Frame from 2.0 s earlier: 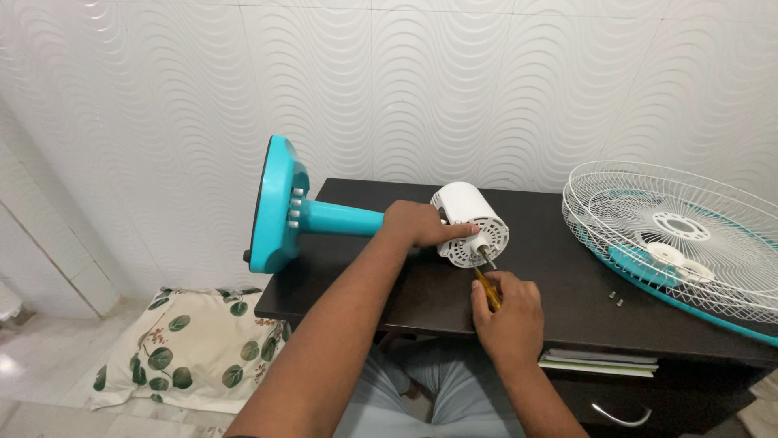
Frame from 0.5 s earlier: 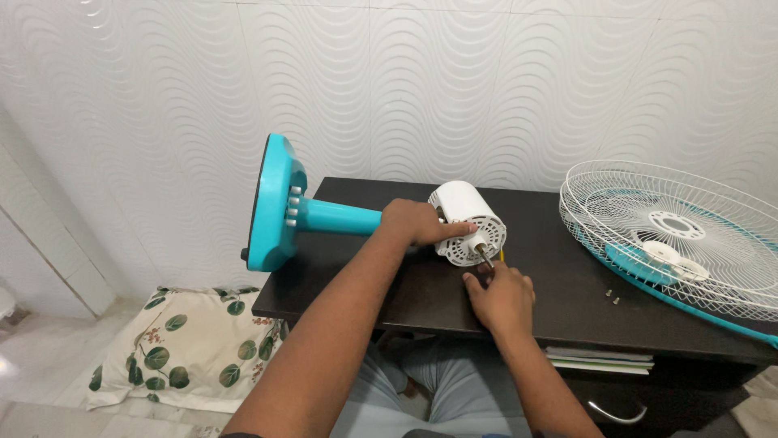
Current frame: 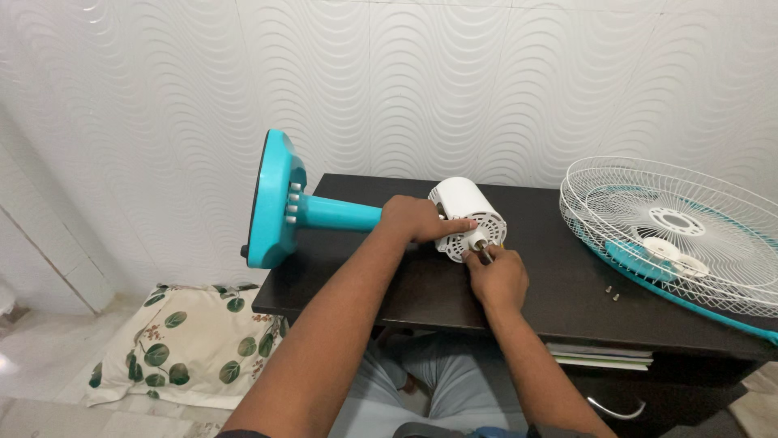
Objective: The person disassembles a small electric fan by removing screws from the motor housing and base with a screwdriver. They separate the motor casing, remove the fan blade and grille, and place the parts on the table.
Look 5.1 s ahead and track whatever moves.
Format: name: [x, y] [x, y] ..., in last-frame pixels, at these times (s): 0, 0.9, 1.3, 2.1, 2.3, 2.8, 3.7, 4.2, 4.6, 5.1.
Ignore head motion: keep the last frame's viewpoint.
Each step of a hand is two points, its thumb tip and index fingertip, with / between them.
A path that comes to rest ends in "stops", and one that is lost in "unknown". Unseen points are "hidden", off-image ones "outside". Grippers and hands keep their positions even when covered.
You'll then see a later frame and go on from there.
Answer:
yellow screwdriver: [502, 247] [505, 247] [507, 247] [663, 306] [693, 324] [675, 307] [647, 282] [651, 283] [655, 284] [659, 286]
small metal screw: hidden hidden [493, 266] [626, 279] [648, 296] hidden hidden hidden hidden hidden
right hand: [465, 254]/[485, 252] [470, 251]/[483, 258] [488, 270]/[497, 273] [626, 285]/[633, 277] [648, 302]/[658, 300] [635, 303]/[639, 305] [620, 291]/[618, 283] [627, 306]/[629, 303] [626, 304]/[630, 304] [632, 293]/[631, 281]

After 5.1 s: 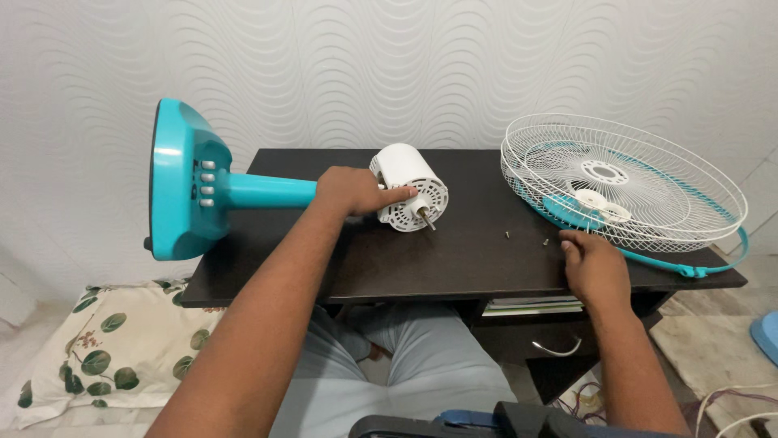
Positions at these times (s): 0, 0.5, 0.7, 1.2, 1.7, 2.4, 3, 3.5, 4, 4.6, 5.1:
yellow screwdriver: [587, 231] hidden hidden hidden [575, 224] [568, 219] [533, 225] [568, 242] [598, 236] [592, 226] [585, 225]
small metal screw: [507, 235] [507, 235] [507, 235] [507, 235] [507, 235] [507, 235] [510, 243] [550, 240] stops
right hand: [564, 241]/[564, 230] [559, 242]/[563, 240] [556, 245]/[560, 241] [553, 247]/[558, 237] [543, 244]/[547, 233] [538, 241]/[542, 229] [516, 245]/[515, 240] [545, 272]/[548, 268] [571, 250]/[572, 234] [558, 243]/[563, 239] [553, 247]/[555, 242]

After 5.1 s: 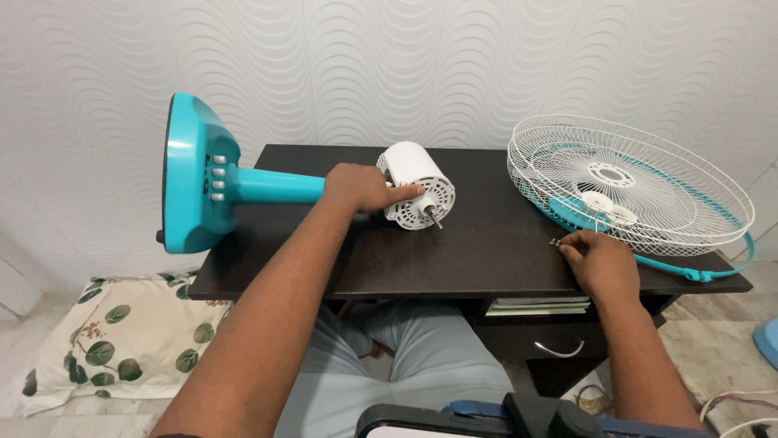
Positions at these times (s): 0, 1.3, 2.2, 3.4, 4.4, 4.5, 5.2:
teal fan body with white motor: [301, 189] [292, 188] [281, 205] stops
yellow screwdriver: [596, 229] [490, 208] [452, 211] [439, 222] stops
left hand: [424, 197]/[379, 201] [410, 200]/[365, 200] [398, 192]/[354, 215] stops
right hand: [562, 250]/[565, 245] [454, 228]/[462, 218] [463, 216]/[462, 225] [441, 220]/[446, 227] [440, 219]/[445, 224] [436, 223]/[444, 221] [435, 222]/[440, 217]

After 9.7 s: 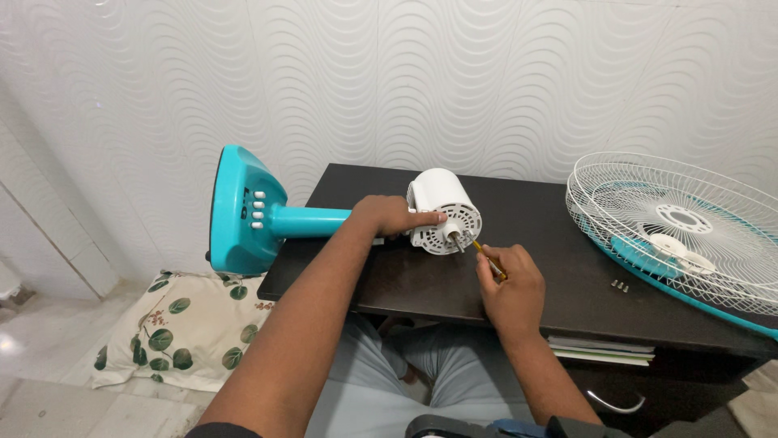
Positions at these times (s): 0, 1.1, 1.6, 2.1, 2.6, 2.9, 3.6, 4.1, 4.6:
yellow screwdriver: [487, 257] [484, 254] [485, 255] [487, 255] [487, 256] [485, 257] [486, 258] [515, 239] [495, 212]
right hand: [479, 256]/[485, 251] [476, 253]/[488, 245] [477, 257]/[491, 247] [481, 252]/[490, 255] [486, 249]/[490, 259] [478, 256]/[484, 247] [482, 253]/[486, 251] [495, 246]/[495, 232] [464, 241]/[473, 232]

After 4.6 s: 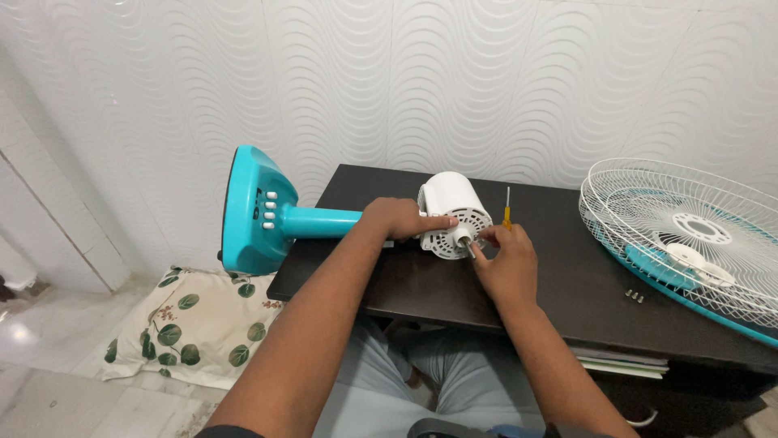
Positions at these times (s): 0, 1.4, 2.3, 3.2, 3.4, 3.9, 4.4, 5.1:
yellow screwdriver: [507, 218] [502, 217] [505, 219] [508, 221] [514, 222] [551, 252] [675, 306] [673, 295]
small metal screw: [477, 241] [476, 240] [477, 240] [481, 243] [486, 246] [518, 262] [636, 308] [646, 310]
right hand: [474, 246]/[484, 237] [474, 244]/[482, 240] [476, 244]/[484, 241] [480, 245]/[489, 244] [487, 247]/[496, 251] [521, 267]/[523, 260] [636, 310]/[642, 302] [651, 315]/[650, 309]

